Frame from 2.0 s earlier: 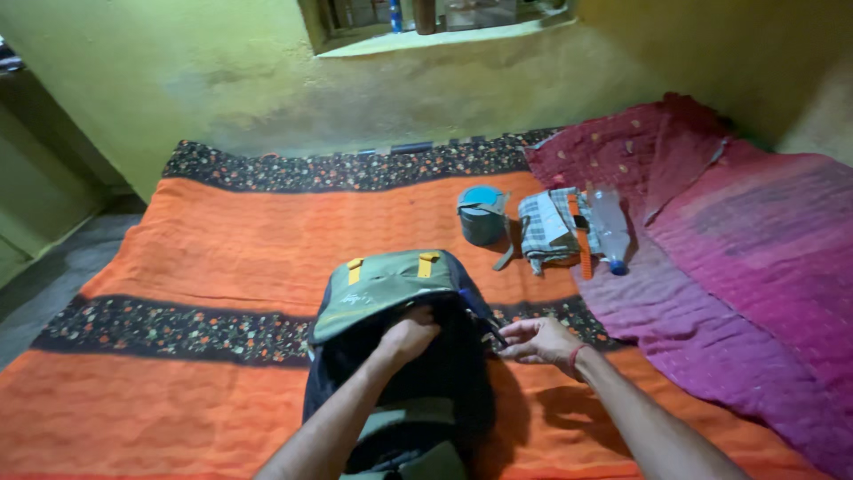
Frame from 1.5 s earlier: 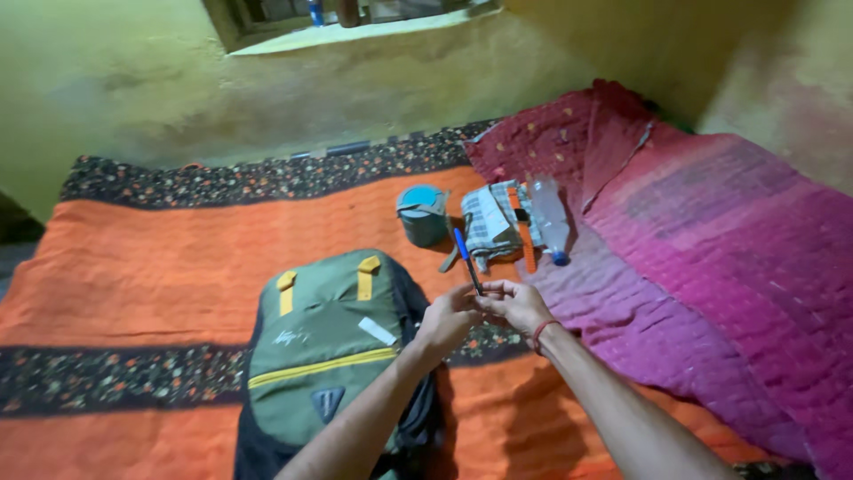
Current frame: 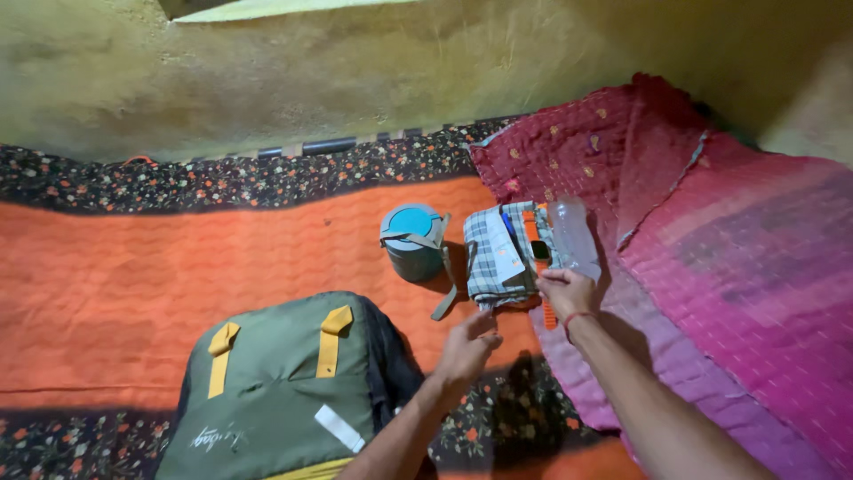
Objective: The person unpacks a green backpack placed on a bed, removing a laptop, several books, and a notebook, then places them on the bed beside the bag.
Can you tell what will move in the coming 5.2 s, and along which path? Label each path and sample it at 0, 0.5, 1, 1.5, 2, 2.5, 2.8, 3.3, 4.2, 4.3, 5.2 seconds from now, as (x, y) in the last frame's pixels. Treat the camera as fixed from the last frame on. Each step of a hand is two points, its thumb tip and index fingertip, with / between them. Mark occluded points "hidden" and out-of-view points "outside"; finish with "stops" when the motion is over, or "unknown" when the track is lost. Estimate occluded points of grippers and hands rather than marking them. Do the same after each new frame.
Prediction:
green backpack: (287, 413) (287, 413) (305, 453) outside (293, 463) (300, 435) (302, 441) outside outside stops
left hand: (495, 338)/(488, 313) (482, 436)/(462, 385) outside outside/(122, 478) outside outside outside/(320, 457) outside/(301, 471) outside outside outside/(325, 431)
right hand: (538, 279)/(540, 273) (510, 346)/(508, 342) (363, 474)/(361, 464) (352, 434)/(334, 422) (319, 418)/(315, 403) (293, 424)/(293, 403) (301, 436)/(303, 408) outside/(302, 442) outside outside outside

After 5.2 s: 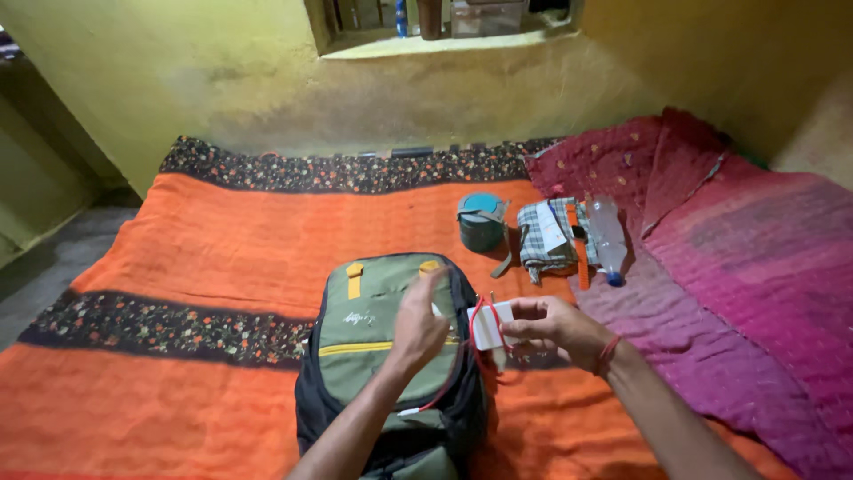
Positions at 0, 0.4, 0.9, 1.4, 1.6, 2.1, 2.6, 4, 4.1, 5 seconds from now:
white charger with red cable: (490, 325) (499, 281) (508, 290) (506, 298) (508, 299) (500, 300) (484, 351) (500, 326) (498, 322) (484, 335)
left hand: (439, 311)/(440, 265) (489, 317)/(506, 306) (477, 299)/(495, 324) (452, 269)/(469, 284) (469, 317)/(481, 331) (493, 347)/(502, 367) (473, 364)/(477, 366) (482, 314)/(484, 306) (480, 312)/(483, 303) (461, 347)/(461, 351)
right hand: (504, 324)/(489, 318) (509, 284)/(502, 277) (511, 298)/(525, 281) (506, 308)/(523, 288) (514, 304)/(519, 299) (519, 300)/(506, 296) (498, 348)/(485, 341) (502, 343)/(507, 311) (503, 340)/(507, 309) (503, 328)/(491, 324)

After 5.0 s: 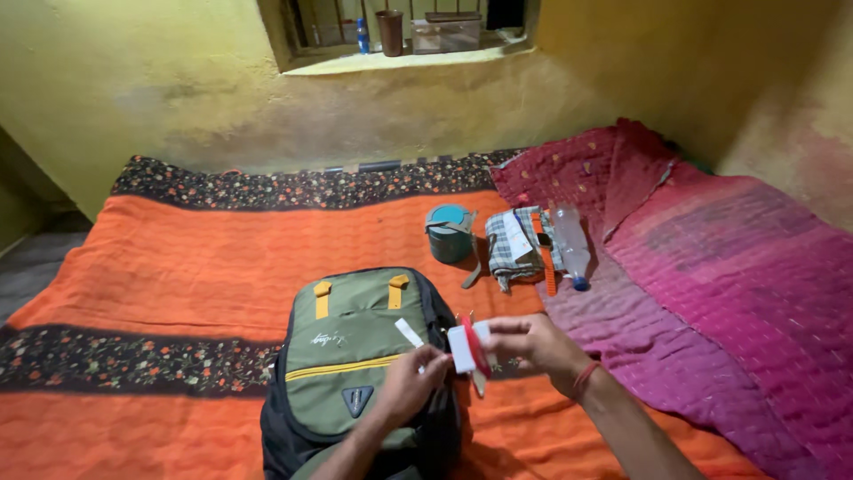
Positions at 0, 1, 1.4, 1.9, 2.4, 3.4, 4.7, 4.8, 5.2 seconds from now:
green backpack: (360, 376) (360, 376) (360, 376) (360, 376) (360, 376) (360, 376) (380, 373) (380, 374) (405, 373)
white charger with red cable: (469, 347) (476, 312) (510, 294) (546, 261) (550, 202) (564, 220) stops
left hand: (447, 360)/(446, 364) (488, 337)/(470, 295) (517, 303)/(518, 290) (537, 259)/(526, 251) (509, 244)/(520, 220) (464, 290)/(471, 255) (302, 401)/(283, 397) (309, 394)/(295, 383) (346, 417)/(342, 394)
right hand: (488, 340)/(476, 336) (509, 312)/(493, 312) (533, 287)/(516, 293) (549, 256)/(553, 253) (543, 207)/(552, 187) (579, 225)/(590, 247) (331, 409)/(340, 405) (331, 402)/(343, 398) (363, 371)/(367, 364)

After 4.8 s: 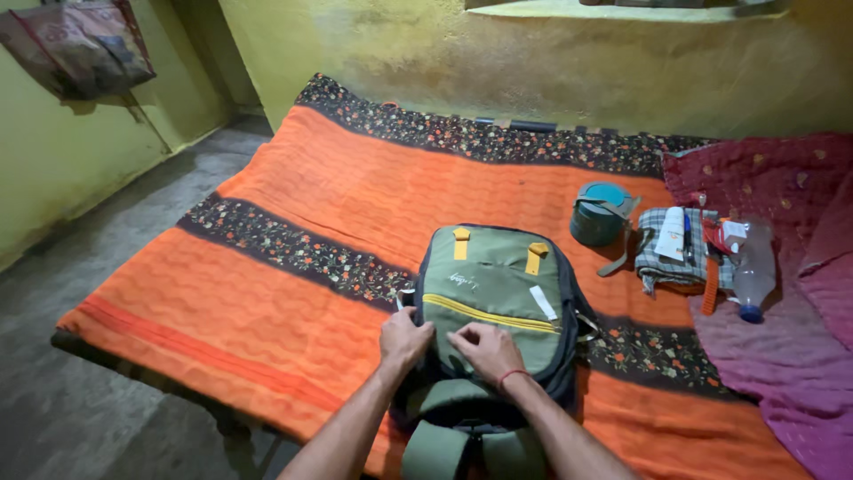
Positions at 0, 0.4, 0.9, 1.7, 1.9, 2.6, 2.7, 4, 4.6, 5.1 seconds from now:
green backpack: (490, 327) (513, 338) (515, 347) (521, 346) (523, 345) (519, 346) (517, 347) (495, 329) (481, 328) (463, 326)
left hand: (431, 321)/(418, 308) (458, 353)/(458, 332) (447, 301)/(449, 277) (467, 314)/(460, 314) (479, 345)/(466, 328) (477, 321)/(464, 327) (473, 323)/(464, 326) (462, 318)/(440, 304) (479, 361)/(476, 351) (521, 353)/(508, 341)
right hand: (452, 335)/(460, 336) (482, 319)/(485, 314) (502, 338)/(509, 339) (502, 325)/(502, 338) (480, 320)/(482, 341) (474, 338)/(471, 354) (475, 342)/(472, 359) (559, 355)/(560, 372) (577, 359)/(579, 372) (526, 350)/(528, 366)

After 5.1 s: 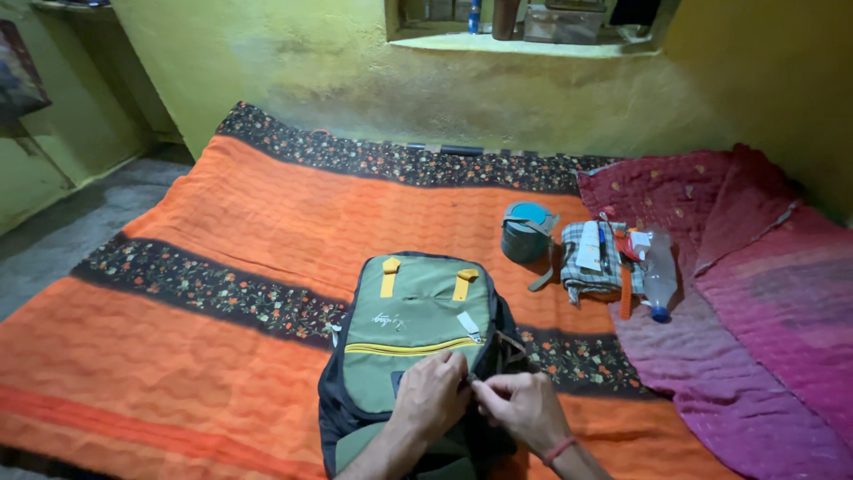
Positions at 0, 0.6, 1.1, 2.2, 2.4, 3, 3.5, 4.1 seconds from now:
green backpack: (413, 357) (410, 363) (413, 355) (426, 362) (424, 363) (423, 364) (436, 362) (448, 362)
left hand: (473, 388)/(459, 377) (449, 398)/(439, 387) (446, 382)/(433, 375) (462, 400)/(452, 389) (461, 404)/(452, 393) (512, 381)/(516, 372) (515, 406)/(518, 404) (504, 416)/(502, 399)
right hand: (476, 385)/(481, 400) (499, 328)/(512, 330) (505, 349)/(507, 338) (521, 374)/(524, 366) (515, 384)/(519, 378) (514, 381)/(521, 381) (514, 365)/(517, 383) (498, 387)/(512, 391)

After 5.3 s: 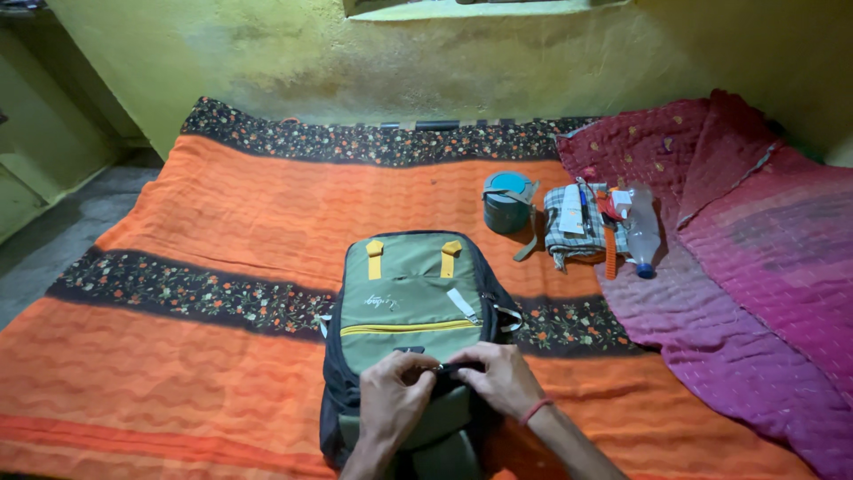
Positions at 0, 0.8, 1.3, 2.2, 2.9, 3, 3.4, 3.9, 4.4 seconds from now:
left hand: (429, 371)/(432, 362) (401, 378)/(403, 369) (384, 385)/(387, 374) (372, 386)/(374, 377) (357, 385)/(358, 377) (356, 385)/(357, 377) (342, 380)/(344, 371) (344, 381)/(346, 372) (341, 374)/(344, 366)
right hand: (459, 374)/(452, 361) (413, 383)/(408, 366) (438, 393)/(434, 383) (411, 397)/(410, 387) (379, 398)/(382, 386) (386, 401)/(390, 390) (366, 411)/(380, 349) (365, 397)/(372, 386) (342, 404)/(364, 326)

